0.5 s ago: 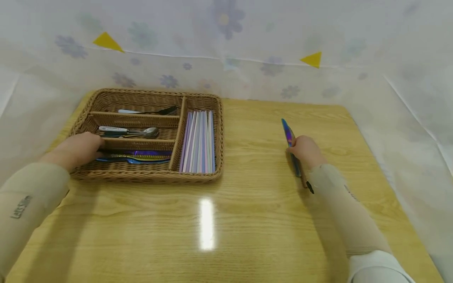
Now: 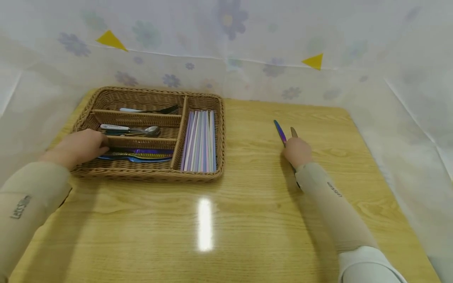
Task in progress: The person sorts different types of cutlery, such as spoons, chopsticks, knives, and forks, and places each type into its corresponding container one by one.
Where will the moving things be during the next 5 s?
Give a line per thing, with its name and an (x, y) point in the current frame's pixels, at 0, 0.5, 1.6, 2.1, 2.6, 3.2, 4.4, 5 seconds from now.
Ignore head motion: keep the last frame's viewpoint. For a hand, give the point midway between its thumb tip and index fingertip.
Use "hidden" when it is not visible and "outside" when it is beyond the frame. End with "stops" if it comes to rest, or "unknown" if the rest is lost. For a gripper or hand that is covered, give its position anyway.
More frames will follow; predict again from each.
blue iridescent knife: (286, 145) (288, 141) (282, 134) (246, 142) (223, 143) (183, 145) (132, 152) (130, 151)
left hand: (109, 151) (110, 147) (116, 145) (145, 139) (198, 151) (163, 147) (109, 152) (110, 148)
right hand: (290, 153) (287, 146) (287, 123) (260, 130) (232, 139) (249, 133) (307, 132) (301, 152)

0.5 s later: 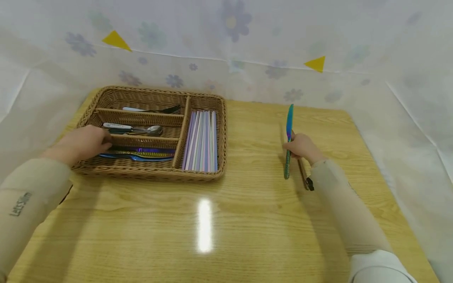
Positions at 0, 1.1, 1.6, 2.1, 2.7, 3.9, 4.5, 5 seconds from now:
blue iridescent knife: (289, 141) (283, 134) (247, 141) (225, 142) (185, 144) (134, 151) stops
left hand: (113, 145) (118, 143) (147, 139) (200, 151) (165, 146) (112, 151) (113, 147) (125, 139)
right hand: (288, 147) (289, 124) (261, 130) (233, 139) (250, 133) (309, 133) (302, 154) (298, 155)

